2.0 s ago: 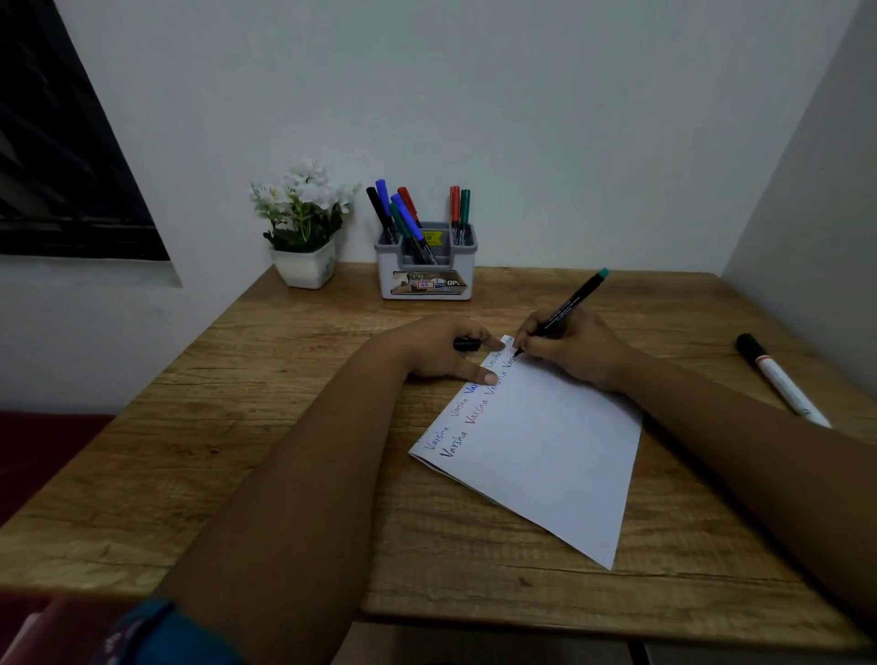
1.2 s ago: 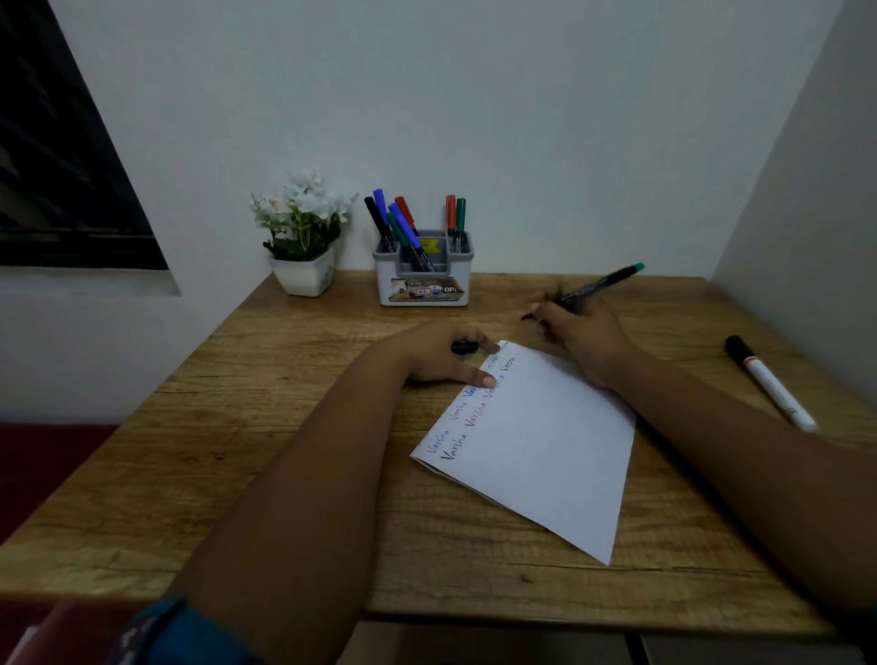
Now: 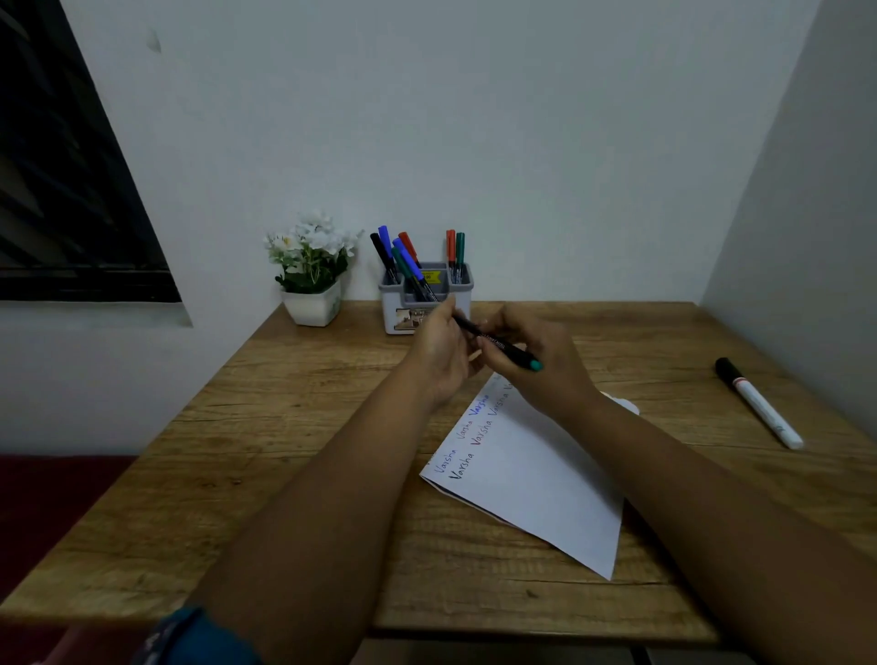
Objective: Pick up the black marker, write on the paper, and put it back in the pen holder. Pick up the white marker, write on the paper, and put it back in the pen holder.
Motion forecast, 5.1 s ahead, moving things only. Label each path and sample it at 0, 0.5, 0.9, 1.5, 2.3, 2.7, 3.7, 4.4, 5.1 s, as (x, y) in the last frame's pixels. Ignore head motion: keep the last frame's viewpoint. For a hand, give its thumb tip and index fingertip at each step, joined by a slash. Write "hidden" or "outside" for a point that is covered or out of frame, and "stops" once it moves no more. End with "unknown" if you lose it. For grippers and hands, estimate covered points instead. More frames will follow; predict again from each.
black marker with teal end: (496, 343) (500, 337) (468, 319) (452, 288) (433, 220) (419, 260) stops
white marker: (759, 403) (759, 403) (759, 403) (759, 403) (759, 403) (759, 403) (667, 373) (539, 367) (572, 324)
slim black marker cap: (463, 322) (469, 316) (433, 300) (451, 273) (439, 199) (413, 250) stops
thick black marker cap: (728, 370) (728, 370) (728, 370) (728, 370) (728, 370) (728, 370) (642, 355) (511, 356) hidden
left hand: (456, 299)/(470, 319) (474, 301)/(490, 311) (460, 297)/(436, 299) (450, 302)/(457, 300) (412, 298)/(402, 291) (416, 301)/(403, 295) (554, 368)/(556, 342) (527, 353)/(512, 373) (506, 406)/(506, 375)
right hand: (485, 343)/(486, 335) (480, 332)/(484, 328) (493, 324)/(483, 321) (447, 319)/(447, 243) (443, 221)/(442, 181) (453, 247)/(420, 200) (667, 370)/(666, 356) (506, 369)/(507, 360) (545, 327)/(544, 336)

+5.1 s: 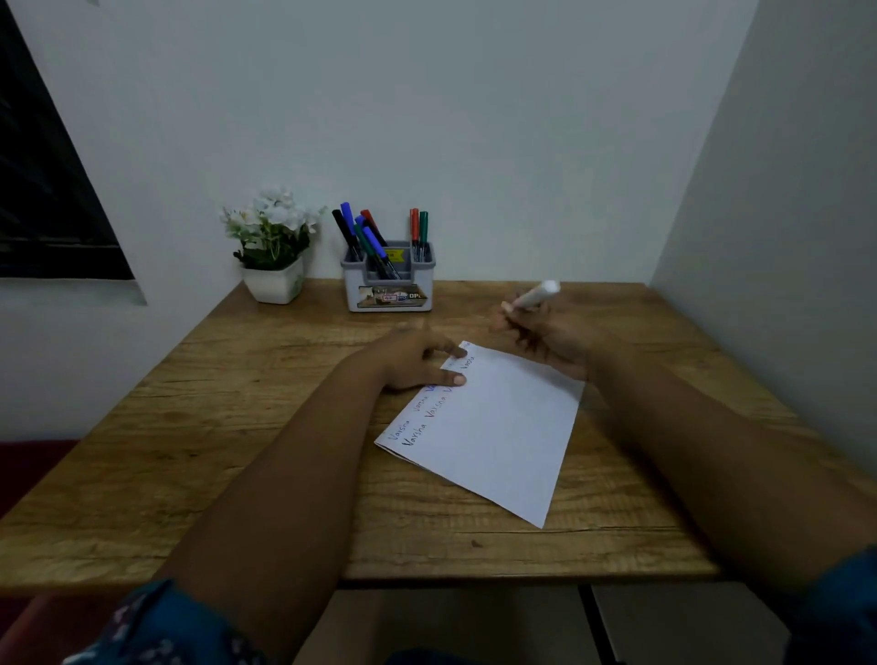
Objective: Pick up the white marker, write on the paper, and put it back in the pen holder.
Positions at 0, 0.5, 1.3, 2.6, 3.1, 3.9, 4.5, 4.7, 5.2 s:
white marker: (528, 302) (516, 333) (518, 333) (521, 321) (519, 321) (521, 317) (524, 316) (524, 316) (522, 292)
left hand: (463, 379)/(465, 350) (462, 382)/(464, 349) (462, 384)/(466, 348) (464, 383)/(469, 349) (464, 383)/(468, 348) (463, 383)/(469, 350) (464, 383)/(470, 349) (463, 384)/(469, 350) (458, 335)/(443, 313)
right hand: (500, 303)/(500, 312) (480, 359)/(476, 351) (484, 356)/(481, 355) (490, 344)/(488, 345) (488, 345)/(491, 348) (492, 340)/(494, 345) (497, 340)/(497, 345) (494, 335)/(497, 340) (484, 304)/(501, 305)

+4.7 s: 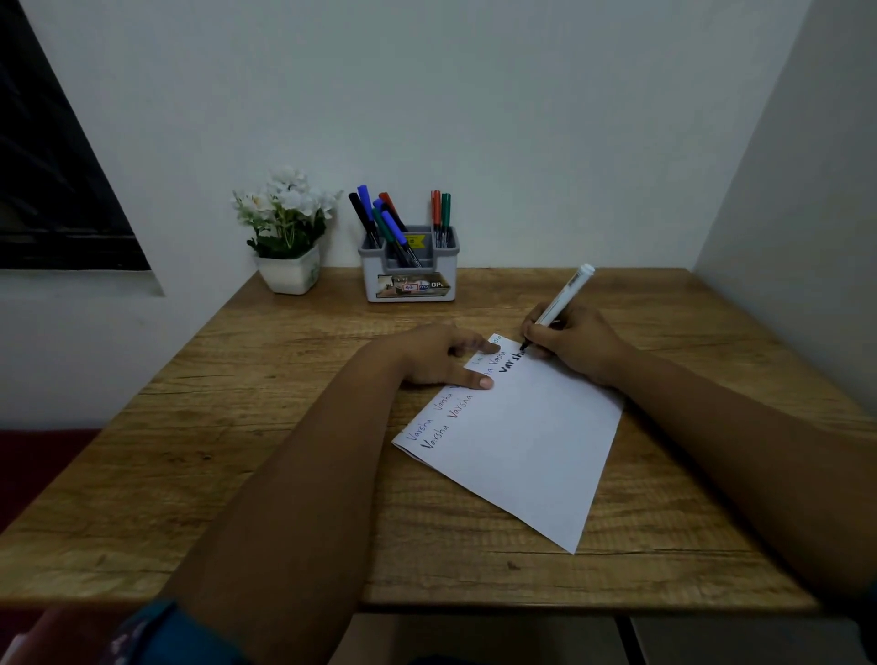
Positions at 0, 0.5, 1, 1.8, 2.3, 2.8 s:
white marker: (559, 306) (559, 281) (563, 259) (517, 275) (468, 287) (456, 192)
thick black marker cap: hidden (450, 327) (471, 281) (456, 278) (450, 250) (467, 155)
left hand: (491, 380)/(496, 343) (485, 327)/(469, 303) (476, 290)/(480, 279) (490, 269)/(480, 275) (465, 269)/(452, 240) (410, 276)/(387, 250)
right hand: (524, 327)/(527, 332) (515, 293)/(533, 295) (558, 251)/(527, 262) (499, 268)/(506, 278) (469, 307)/(463, 275) (456, 204)/(467, 130)

